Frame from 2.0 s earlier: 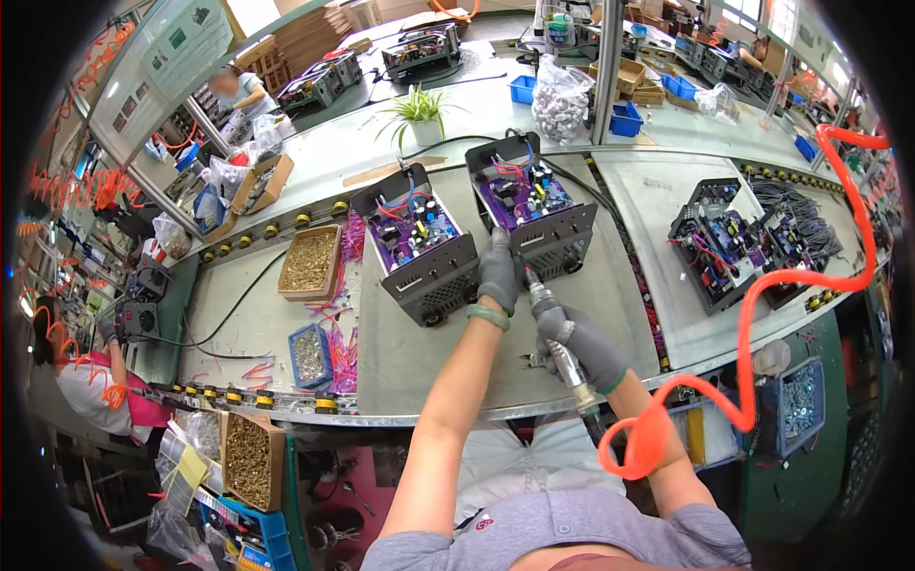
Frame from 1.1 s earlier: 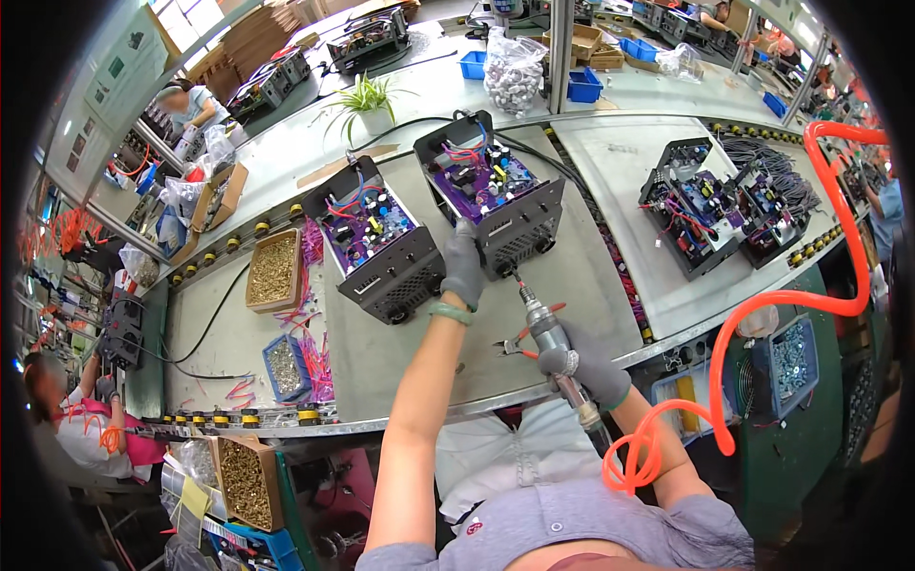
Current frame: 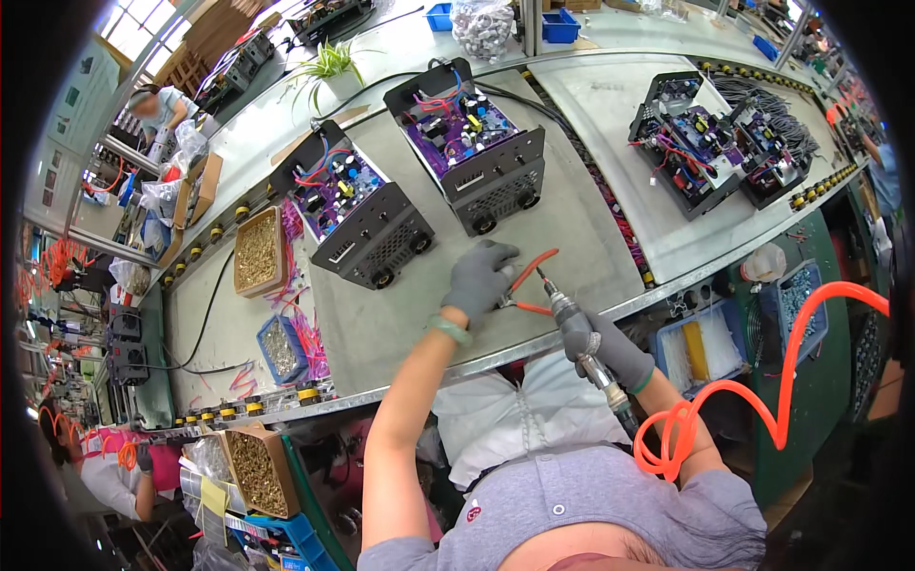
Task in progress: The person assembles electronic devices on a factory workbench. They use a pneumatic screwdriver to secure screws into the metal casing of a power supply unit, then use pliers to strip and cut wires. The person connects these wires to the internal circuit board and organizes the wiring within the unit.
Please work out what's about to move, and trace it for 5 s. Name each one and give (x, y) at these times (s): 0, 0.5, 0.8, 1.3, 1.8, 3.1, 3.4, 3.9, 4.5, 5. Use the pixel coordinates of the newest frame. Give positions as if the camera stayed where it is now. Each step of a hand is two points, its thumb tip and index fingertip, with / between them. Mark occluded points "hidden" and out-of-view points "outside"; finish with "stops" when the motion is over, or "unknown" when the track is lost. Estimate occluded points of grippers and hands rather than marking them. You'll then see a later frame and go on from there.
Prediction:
pneumatic screwdriver: (585, 347) (595, 344) (575, 351) (557, 352) (568, 341) (533, 302) (530, 297) (520, 299) (583, 370) (542, 373)
left hand: (509, 265)/(514, 254) (506, 257)/(510, 252) (476, 262)/(480, 256) (465, 257)/(478, 268) (471, 248)/(486, 261) (433, 170)/(451, 172) (433, 171)/(453, 174) (432, 169)/(452, 170) (410, 329)/(410, 318) (408, 319)/(411, 321)
right hand: (566, 338)/(565, 329) (578, 347)/(570, 324) (557, 361)/(542, 328) (536, 379)/(530, 328) (565, 334)/(526, 329) (509, 280)/(503, 275) (507, 272)/(501, 274) (498, 270)/(491, 271) (574, 394)/(563, 363) (516, 393)/(496, 363)

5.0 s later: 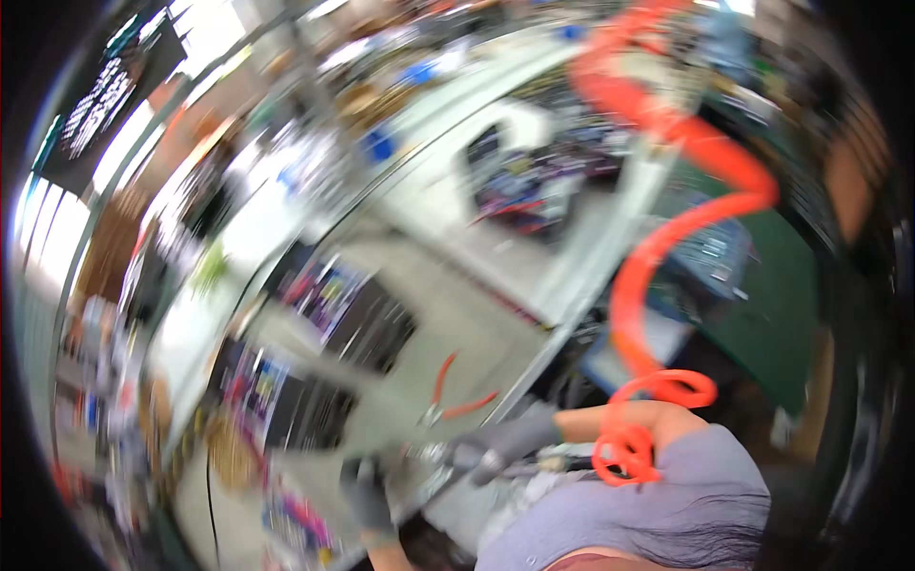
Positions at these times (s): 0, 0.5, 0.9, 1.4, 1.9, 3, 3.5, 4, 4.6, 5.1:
pneumatic screwdriver: (493, 457) (511, 433) (519, 416) (534, 410) (517, 404) (486, 341) (451, 342) (488, 342) (694, 258) (682, 249)
left hand: (369, 462)/(373, 463) (393, 391)/(408, 395) (414, 356)/(427, 362) (425, 354)/(436, 368) (418, 360)/(428, 375) (391, 270)/(377, 281) (375, 281)/(364, 285) (376, 278)/(354, 283) (384, 288)/(359, 277) (389, 269)/(371, 275)
right hand: (477, 484)/(453, 467) (501, 451)/(492, 437) (502, 441)/(500, 431) (519, 420)/(512, 423) (503, 429)/(494, 399) (460, 342)/(457, 338) (450, 336)/(444, 339) (477, 339)/(470, 339) (701, 241)/(702, 255) (695, 246)/(713, 245)

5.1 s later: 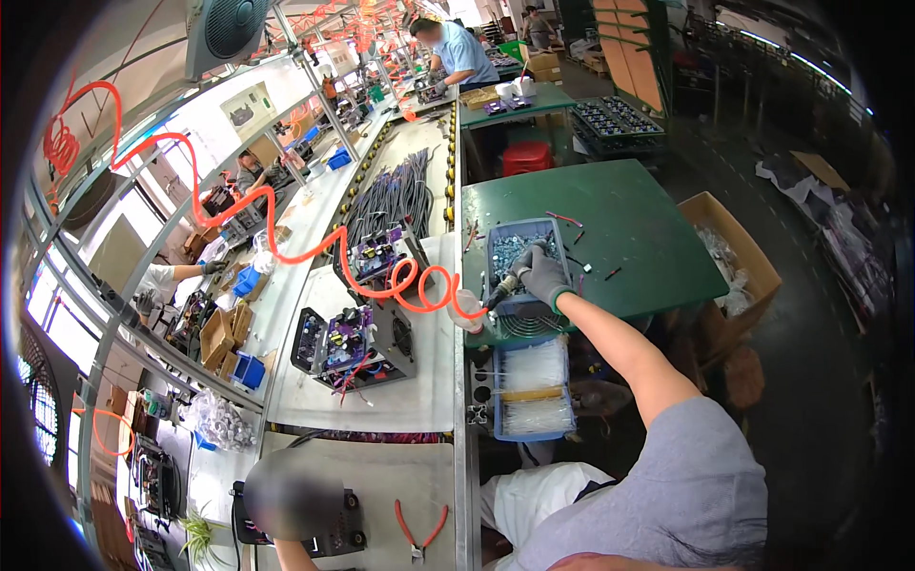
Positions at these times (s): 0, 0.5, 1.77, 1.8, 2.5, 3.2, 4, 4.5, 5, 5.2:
orange-handled pliers: (419, 535) (419, 535) (434, 539) (436, 541) (420, 528) (479, 443) (406, 485) (352, 425) (387, 420) (391, 421)
open power supply unit with purple board and loose wires: (356, 344) (356, 344) (356, 344) (356, 344) (356, 344) (356, 344) outside outside outside outside
second open power supply unit with purple board and loose wires: (383, 264) (383, 264) (383, 264) (383, 264) (383, 264) (383, 264) (344, 486) (314, 466) (349, 472) (347, 472)
gray-green work pallet: (375, 507) (375, 507) (371, 563) (369, 565) hidden hidden hidden hidden hidden hidden
light gray work pallet: (372, 350) (372, 350) (372, 350) (372, 350) (372, 350) (372, 375) (359, 511) stops
left hand: (310, 473)/(305, 484) (283, 482)/(288, 499) (383, 429)/(383, 432) (384, 431)/(382, 433) (342, 551)/(347, 562) (388, 439)/(394, 434) (350, 562)/(329, 558) (392, 534)/(376, 529) (400, 540)/(389, 536) (401, 545)/(392, 542)
right hand: (518, 268)/(533, 252) (513, 265)/(531, 251) (446, 523)/(409, 512) (448, 529)/(411, 521) (452, 527)/(432, 521) (486, 463)/(473, 441) (401, 515)/(404, 463) (366, 446)/(355, 420) (405, 442)/(385, 413) (407, 443)/(388, 414)

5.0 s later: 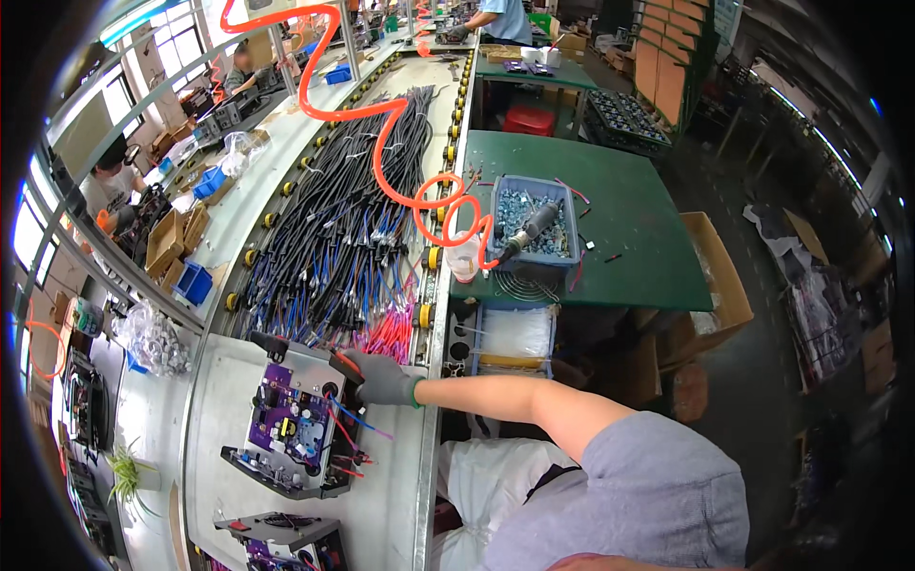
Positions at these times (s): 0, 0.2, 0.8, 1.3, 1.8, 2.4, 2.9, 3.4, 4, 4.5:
orange-handled pliers: (347, 364) (351, 367) (370, 308) (397, 285) (413, 482) (407, 517) (400, 534) (402, 525) (423, 556) (434, 403)
open power supply unit with purple board and loose wires: (282, 545) (280, 544) (298, 528) (312, 528) (308, 541) stops
second open power supply unit with purple board and loose wires: (296, 421) (294, 421) (308, 359) (325, 328) (309, 351) stops
left hand: (342, 502)/(329, 496) (343, 508)/(332, 503) (344, 538)/(337, 533) (362, 565)/(360, 566) outside (383, 558)/(372, 557) (385, 560)/(373, 561) (384, 558)/(367, 561) (409, 561)/(391, 555) (398, 513)/(400, 504)
right hand: (361, 392)/(343, 355) (363, 394)/(345, 356) (366, 321)/(359, 289) (381, 303)/(385, 272) (424, 491)/(395, 476) (425, 520)/(392, 506) (417, 542)/(390, 527) (419, 535)/(392, 518) (421, 565)/(428, 567) (436, 420)/(441, 419)

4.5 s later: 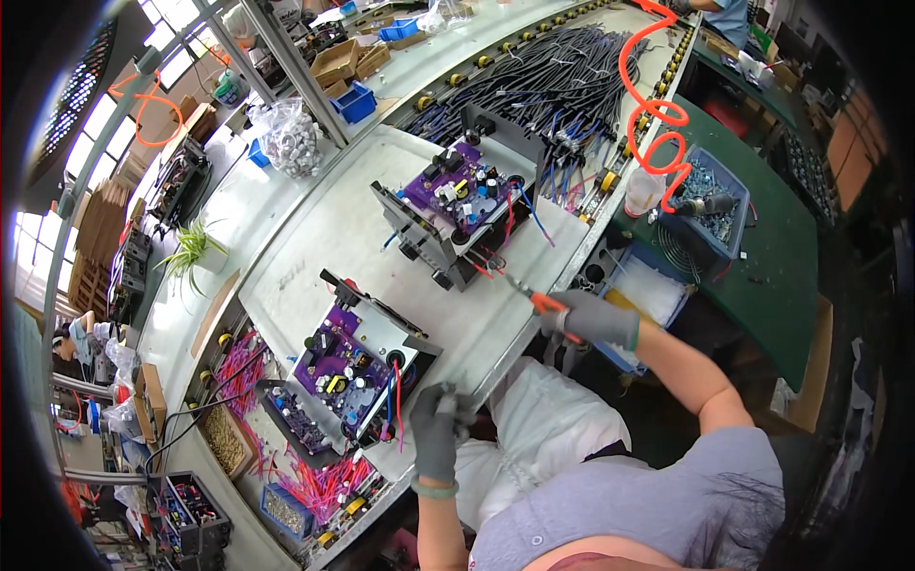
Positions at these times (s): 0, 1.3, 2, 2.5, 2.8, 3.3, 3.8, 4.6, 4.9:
orange-handled pliers: (548, 305) (523, 281) (455, 350) (471, 337) (482, 329) stops
left hand: (451, 391)/(456, 384) (477, 282)/(486, 283) (354, 494)/(354, 487) (267, 407)/(242, 389) (302, 362)/(292, 342) (292, 359)/(289, 348) (294, 328)/(300, 330) (308, 336)/(320, 328) (309, 324)/(319, 324)
right hand: (542, 321)/(543, 325) (518, 289)/(523, 297) (468, 359)/(448, 332) (443, 325)/(422, 305) (324, 288)/(321, 278) (308, 318)/(293, 324) (314, 331)/(279, 310) (313, 317)/(306, 317) (315, 312)/(310, 312)

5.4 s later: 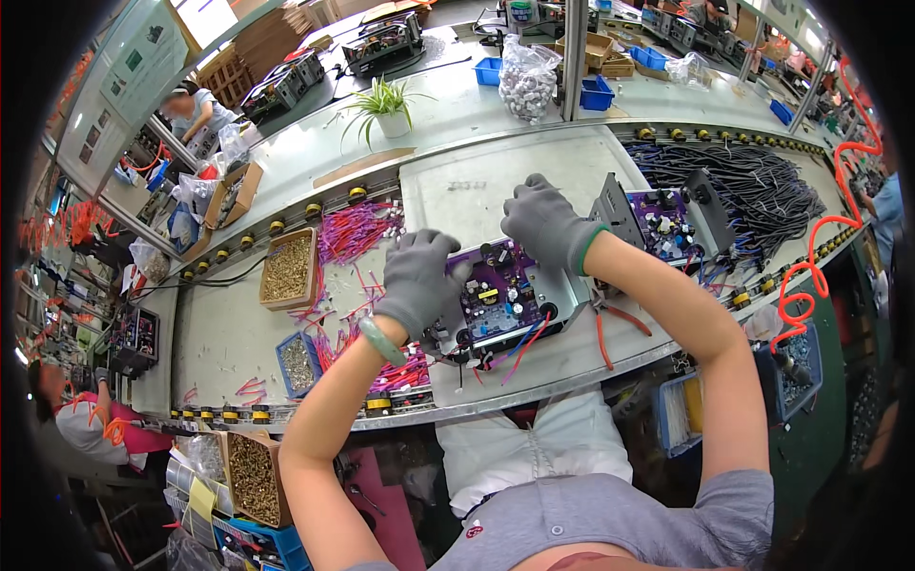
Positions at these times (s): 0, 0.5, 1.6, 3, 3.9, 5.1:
left hand: (465, 263)/(453, 249) (463, 258)/(458, 252) (459, 254)/(454, 251) (500, 277)/(500, 257) (460, 264)/(458, 257) (462, 263)/(445, 225)
right hand: (529, 233)/(526, 231) (515, 238)/(518, 235) (531, 352)/(524, 348) (541, 282)/(536, 284) (543, 289)/(532, 288) (520, 301)/(520, 300)

